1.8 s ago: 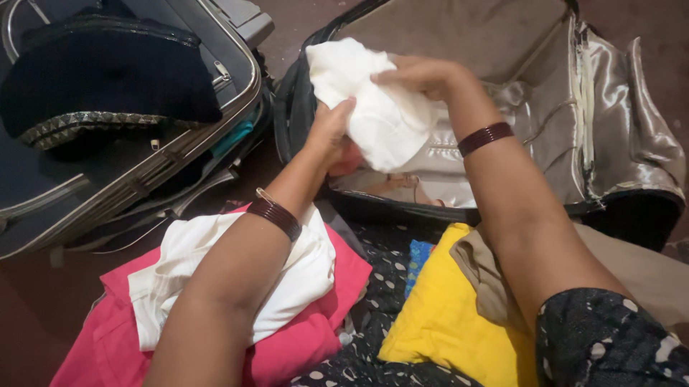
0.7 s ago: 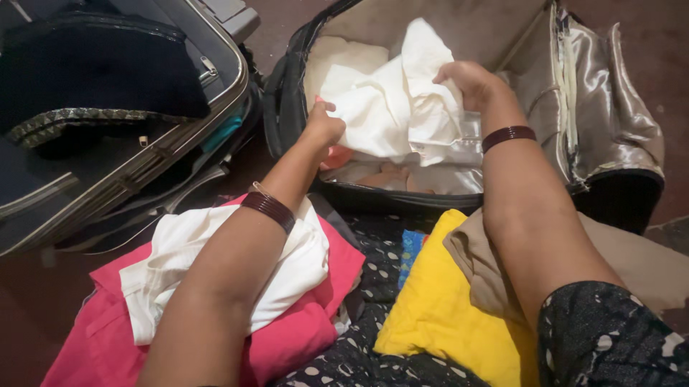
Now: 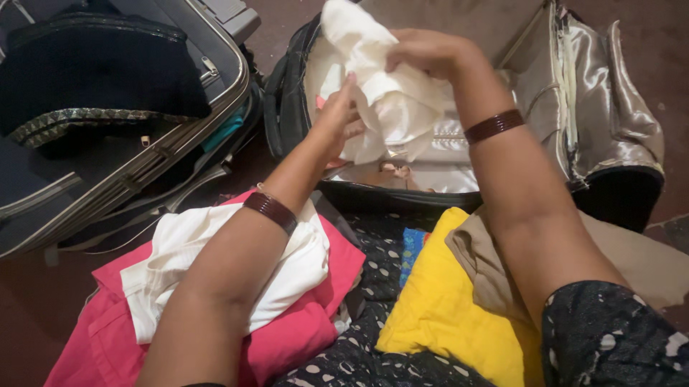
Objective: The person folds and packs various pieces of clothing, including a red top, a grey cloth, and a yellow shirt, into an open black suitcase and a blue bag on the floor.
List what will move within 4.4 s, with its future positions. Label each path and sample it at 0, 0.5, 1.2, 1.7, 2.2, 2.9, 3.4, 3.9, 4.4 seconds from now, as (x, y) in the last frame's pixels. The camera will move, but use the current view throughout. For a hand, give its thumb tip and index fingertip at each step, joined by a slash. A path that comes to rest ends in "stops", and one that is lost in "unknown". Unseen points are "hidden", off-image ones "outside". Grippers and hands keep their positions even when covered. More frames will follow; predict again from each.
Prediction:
cream folded cloth: (382, 84) (345, 86) (337, 79) (335, 70) (272, 70) (275, 72) (277, 71) (280, 74) (277, 79)
white and coral clothes bundle: (321, 81) (321, 81) (321, 81) (321, 81) (358, 95) (387, 93) (410, 97) (412, 100) (415, 63)
left hand: (354, 81)/(352, 92) (321, 46)/(342, 61) (307, 37)/(327, 38) (311, 54)/(321, 52) (237, 46)/(259, 30) (241, 50)/(263, 38) (246, 51)/(263, 40) (252, 56)/(266, 44) (251, 58)/(266, 48)
right hand: (394, 64)/(381, 53) (348, 80)/(343, 64) (341, 66)/(335, 60) (350, 24)/(349, 27) (349, 95)/(359, 118) (420, 94)/(415, 93) (364, 143)/(384, 85) (384, 139)/(395, 86) (414, 54)/(411, 30)

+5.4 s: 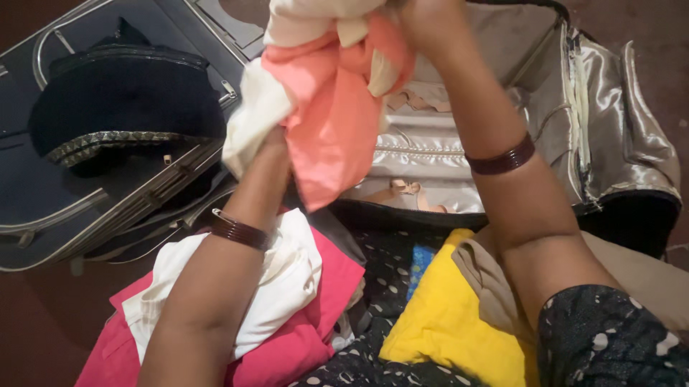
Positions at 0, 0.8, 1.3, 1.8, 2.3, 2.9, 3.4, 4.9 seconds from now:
cream folded cloth: (254, 116) (214, 47) (105, 39) (152, 82) (179, 90) (223, 85) (249, 86) (343, 107)
white and coral clothes bundle: (334, 86) (307, 80) (226, 65) (260, 85) (290, 104) (343, 112) (358, 123) (410, 131)
peach suitcase strap: (404, 191) (404, 191) (389, 191) (403, 163) (404, 198) (408, 192) (412, 188) hidden
left hand: (292, 84)/(322, 76) (227, 44)/(265, 25) (112, 48)/(154, 4) (138, 46)/(188, 14) (187, 44)/(253, 15) (263, 50)/(307, 39) (291, 59)/(326, 47) (399, 125)/(399, 115)
right hand: (378, 17)/outside (345, 50)/(332, 31) (388, 192)/(393, 187) (403, 173)/(399, 169) (430, 231)/(430, 227) (415, 224)/(413, 221) (424, 203)/(420, 188) (433, 123)/(437, 73)

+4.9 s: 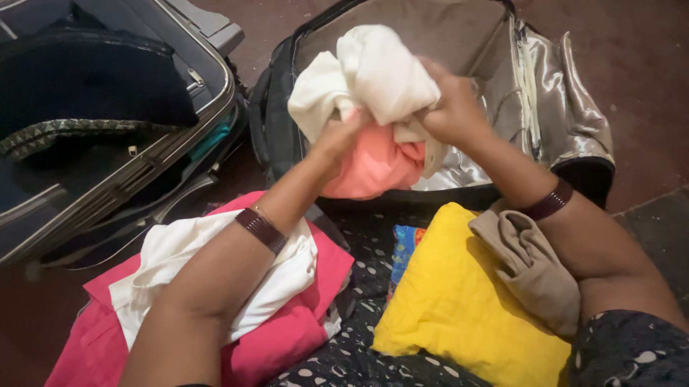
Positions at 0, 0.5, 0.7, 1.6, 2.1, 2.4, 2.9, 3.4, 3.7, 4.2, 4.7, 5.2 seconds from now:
cream folded cloth: (320, 95) (352, 110) (344, 109) (332, 99) (347, 106) (383, 117) (389, 103) (459, 96) (452, 100) (458, 94) (464, 97) (464, 97)
white and coral clothes bundle: (385, 113) (429, 109) (443, 114) (435, 144) (436, 142) (444, 153) stops
peach suitcase strap: (396, 73) (396, 73) (396, 73) (396, 73) (396, 73) (396, 73) (396, 73) (396, 73) (396, 73) (396, 73) (383, 69) (387, 68)
left hand: (374, 111)/(373, 104) (343, 90)/(360, 92) (333, 86)/(351, 89) (315, 74)/(333, 76) (335, 83)/(352, 86) (365, 101)/(385, 103) (351, 83)/(376, 88) (341, 101)/(345, 104) (341, 102)/(345, 104) (343, 103)/(346, 103) (346, 106)/(348, 108) (363, 150)/(359, 148)
right hand: (406, 107)/(408, 59) (457, 98)/(453, 61) (466, 112)/(453, 75) (451, 174)/(443, 126) (449, 148)/(438, 124) (420, 85)/(382, 95) (401, 109)/(392, 82) (463, 89)/(478, 61) (466, 81)/(484, 55) (434, 110)/(447, 76) (396, 100)/(401, 96) (412, 92)/(412, 82)

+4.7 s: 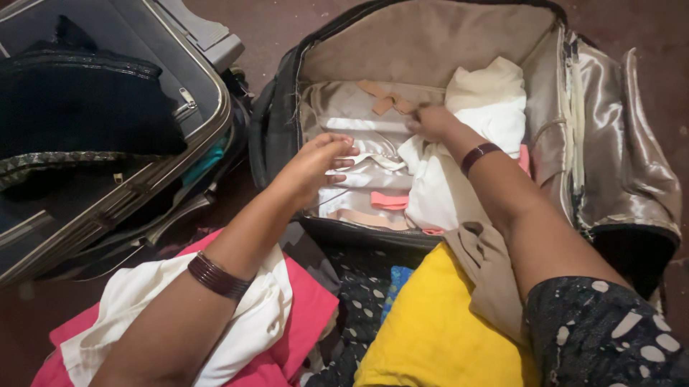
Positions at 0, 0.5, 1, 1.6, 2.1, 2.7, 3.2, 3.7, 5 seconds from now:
white garment: (196, 314) (196, 314) (196, 314) (196, 314) (196, 314) (196, 314) (224, 320) (230, 305) (469, 119)
left hand: (346, 144)/(350, 142) (364, 189)/(362, 183) (297, 125)/(283, 106) (300, 126)/(286, 107) (306, 126)/(293, 108) (293, 120)/(293, 106) (290, 115)/(291, 114) (253, 142)/(289, 149) (355, 177)/(357, 175)
right hand: (409, 119)/(415, 115) (427, 112)/(427, 99) (428, 124)/(441, 108) (352, 168)/(335, 147) (370, 156)/(369, 151) (458, 99)/(457, 94) outside/(206, 353) (286, 289)/(254, 283) (488, 97)/(492, 82)

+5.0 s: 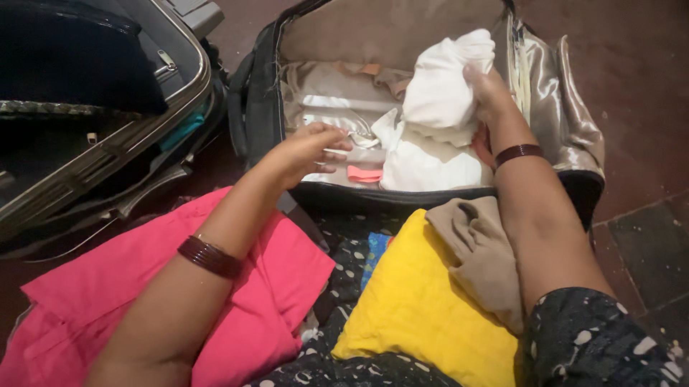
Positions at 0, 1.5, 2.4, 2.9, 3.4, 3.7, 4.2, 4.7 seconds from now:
grey-beige cloth: (481, 256) (489, 228) (325, 93) (332, 130) (389, 115) (441, 136) (443, 132) (439, 139)
left hand: (342, 132)/(342, 135) (422, 205)/(438, 166) (303, 86)/(364, 99) (295, 94)/(330, 86) (344, 110)/(357, 102) (357, 127)/(360, 116) (350, 132)/(352, 133) (350, 134)/(352, 137)
right hand: (462, 71)/(465, 58) (441, 64)/(406, 92) (379, 111)/(375, 77) (408, 104)/(368, 106) (415, 113)/(404, 106) (453, 133)/(455, 122) (463, 141)/(488, 123) (438, 163)/(461, 154)

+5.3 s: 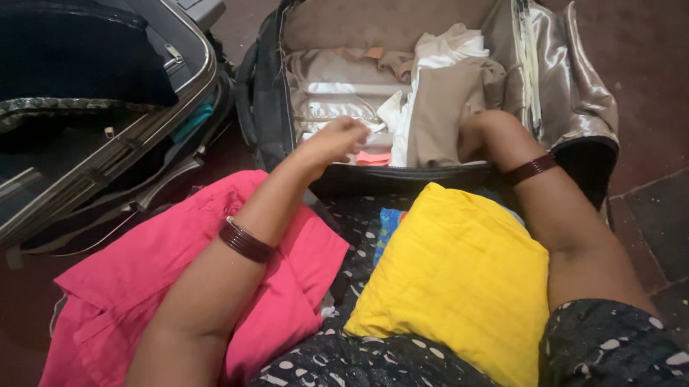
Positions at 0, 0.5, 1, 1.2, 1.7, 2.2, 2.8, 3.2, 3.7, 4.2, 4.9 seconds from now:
grey-beige cloth: (450, 113) (445, 115) (463, 82) stops
yellow shirt: (452, 282) (452, 282) (469, 281) (488, 284) (483, 251) (398, 142) (389, 110) (385, 131) (359, 75) (359, 110) (361, 108)
left hand: (367, 133)/(365, 135) (380, 184)/(371, 173) (422, 235)/(395, 232) (431, 254)/(422, 247) (412, 161)/(419, 148) (294, 63)/(348, 52) (354, 112)/(365, 119) (341, 103)/(354, 108) (337, 97)/(328, 93) (350, 115)/(344, 119) (350, 118)/(340, 118)
right hand: (460, 154)/(477, 143) (458, 111)/(470, 94) (437, 129)/(442, 106) (434, 159)/(426, 138) (456, 121)/(433, 132) (426, 87)/(410, 65) (436, 52)/(401, 58) (415, 113)/(394, 95) (395, 84)/(397, 53) (389, 120)/(385, 89) (398, 125)/(391, 96)

